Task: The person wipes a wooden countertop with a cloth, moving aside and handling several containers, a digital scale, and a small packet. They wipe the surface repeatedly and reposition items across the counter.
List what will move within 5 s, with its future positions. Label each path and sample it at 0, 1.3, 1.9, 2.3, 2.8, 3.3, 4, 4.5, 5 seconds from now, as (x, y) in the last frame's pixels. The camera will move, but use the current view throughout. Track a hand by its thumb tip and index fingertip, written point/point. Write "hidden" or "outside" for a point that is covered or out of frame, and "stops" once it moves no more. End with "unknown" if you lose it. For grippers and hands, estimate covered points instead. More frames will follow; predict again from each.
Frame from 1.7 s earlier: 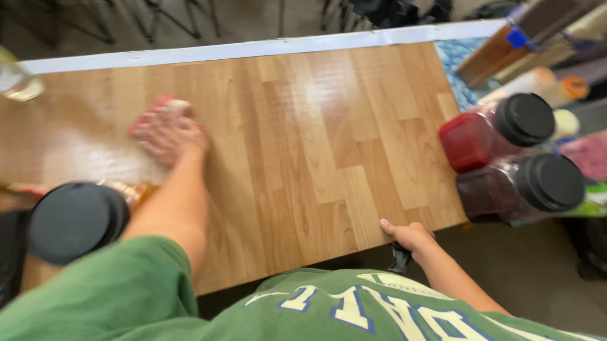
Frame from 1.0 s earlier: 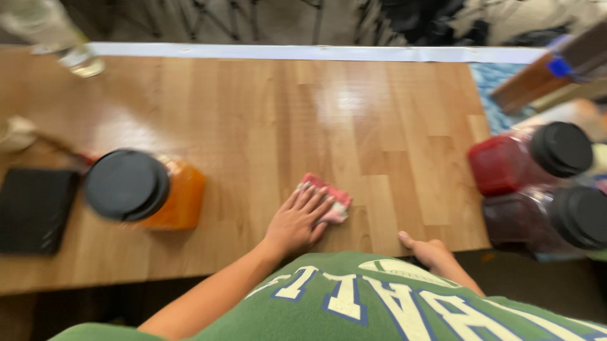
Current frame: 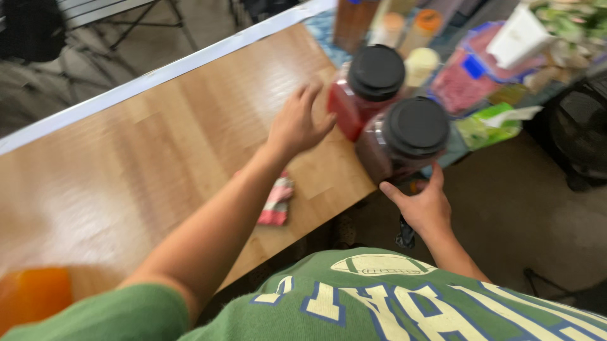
pink and white striped cloth: (276, 200) (288, 136) (338, 93) (281, 165) (359, 140) (398, 134) outside outside outside
crumpled black plastic: (406, 232) hidden hidden (376, 181) (395, 195) (439, 221) (355, 322) outside outside
black-lidded jar of dark purple liquid: (402, 140) (413, 150) (411, 152) (353, 133) (306, 124) stops
left hand: (334, 117)/(317, 82) (292, 139)/(275, 119) (338, 96)/(333, 79) (288, 169)/(278, 158) (367, 159)/(360, 139) (406, 158)/(404, 133) outside outside outside
right hand: (386, 189)/(439, 165) (407, 169)/(462, 121) (417, 165)/(471, 116) (363, 153)/(415, 98) (399, 146)/(411, 123) (444, 182)/(454, 166) (336, 302)/(333, 287) outside outside

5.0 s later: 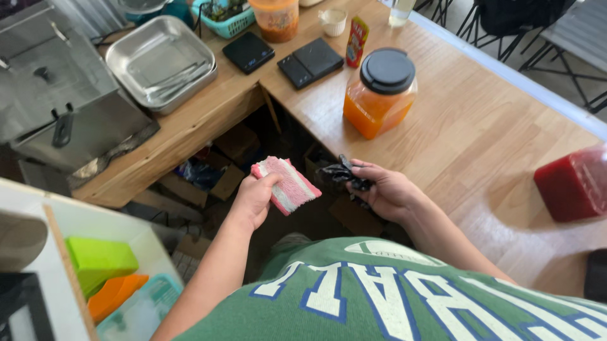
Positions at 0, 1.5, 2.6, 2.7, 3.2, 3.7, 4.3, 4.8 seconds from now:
pink and white striped cloth: (286, 184) (216, 46) stops
crumpled black plastic: (345, 176) (236, 33) stops
black-lidded jar of orange liquid: (380, 94) (380, 94) (380, 94) (380, 94) (380, 94) (384, 79) (356, 19) outside
black digital scale with textured top: (310, 63) (289, 44) (290, 38) stops
red and yellow ketchup packet: (357, 42) (357, 42) (414, 57) (419, 61) (425, 37) stops
small white cup: (333, 22) (333, 22) (333, 22) (333, 22) (322, 8) (391, 23) outside outside
left hand: (280, 173)/(285, 163) (312, 71)/(301, 30) (417, 52)/(422, 51) (419, 58)/(421, 58) (325, 26)/outside (390, 44)/(391, 6) (344, 14)/outside outside
right hand: (358, 167)/(349, 162) (354, 111)/(352, 121) (406, 107)/(406, 114) (404, 104)/(405, 111) (368, 86)/(419, 64) (371, 90)/(420, 47) (343, 35)/(387, 1) (345, 39)/(357, 41)

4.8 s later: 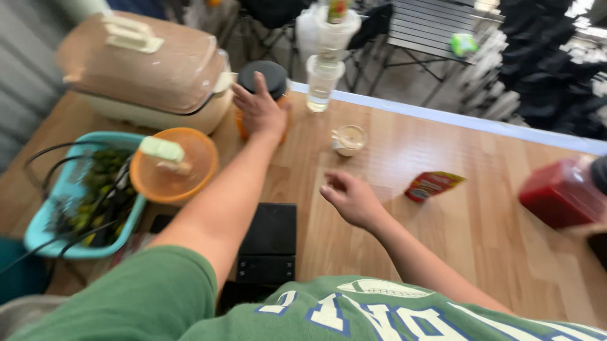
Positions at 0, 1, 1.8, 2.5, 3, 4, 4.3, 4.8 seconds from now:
black-lidded jar of red liquid: (564, 193) (553, 183) (481, 224) (313, 166) (247, 111) (264, 105) (264, 105) (204, 101)
black-lidded jar of orange liquid: (263, 99) (248, 69) (248, 69) (248, 69) (248, 69) (258, 43) (263, 63) (263, 63)
left hand: (288, 104)/(255, 72) (570, 201)/(537, 168) (546, 230)/(511, 214) (310, 162)/(306, 154) (241, 81)/(187, 71) (270, 93)/(218, 55) (272, 93)/(218, 52) (283, 79)/(232, 33)
right hand: (324, 191)/(329, 176) (547, 224)/(581, 217) (511, 273)/(537, 244) (336, 196)/(344, 139) (267, 62)/(272, 70) (251, 57)/(267, 14) (273, 50)/(293, 22) (416, 199)/(412, 194)

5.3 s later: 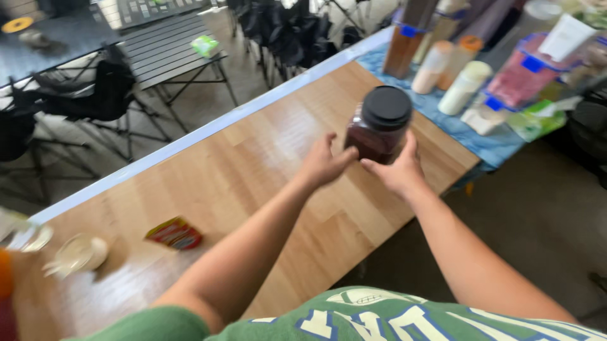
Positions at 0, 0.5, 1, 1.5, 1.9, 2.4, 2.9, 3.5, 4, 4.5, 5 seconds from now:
black-lidded jar of dark purple liquid: (378, 126) (368, 146) (288, 225) (7, 239) outside outside outside stops
left hand: (354, 151)/(331, 134) (391, 148)/(356, 104) (273, 268)/(227, 219) outside outside outside outside outside outside outside (114, 338)/outside
right hand: (362, 161)/(404, 132) (368, 168)/(394, 116) (256, 296)/(273, 212) outside outside outside (71, 318)/(83, 300) outside (94, 329)/(111, 336) outside (279, 282)/(283, 283)

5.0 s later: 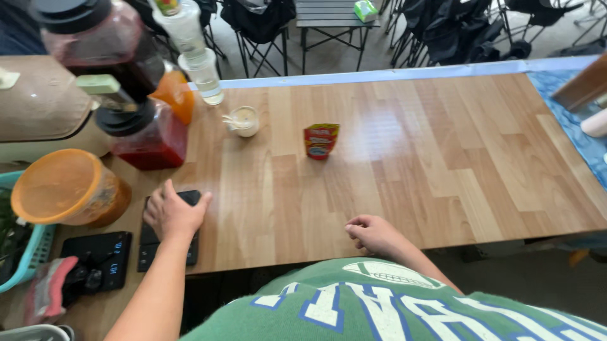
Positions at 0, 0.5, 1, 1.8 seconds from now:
black digital scale with textured top: (171, 230) (156, 212) (140, 192) (140, 192)
red and yellow ketchup packet: (321, 140) (321, 140) (321, 140) (192, 146)
small white cup: (244, 121) (233, 124) (212, 126) (195, 122)
left hand: (209, 197)/(167, 179) (232, 123)/(222, 111) (224, 138)/(202, 114) (189, 164)/(177, 151)
right hand: (347, 228)/(347, 231) (412, 233)/(405, 236) (339, 159)/(337, 157) (203, 136)/(204, 132)

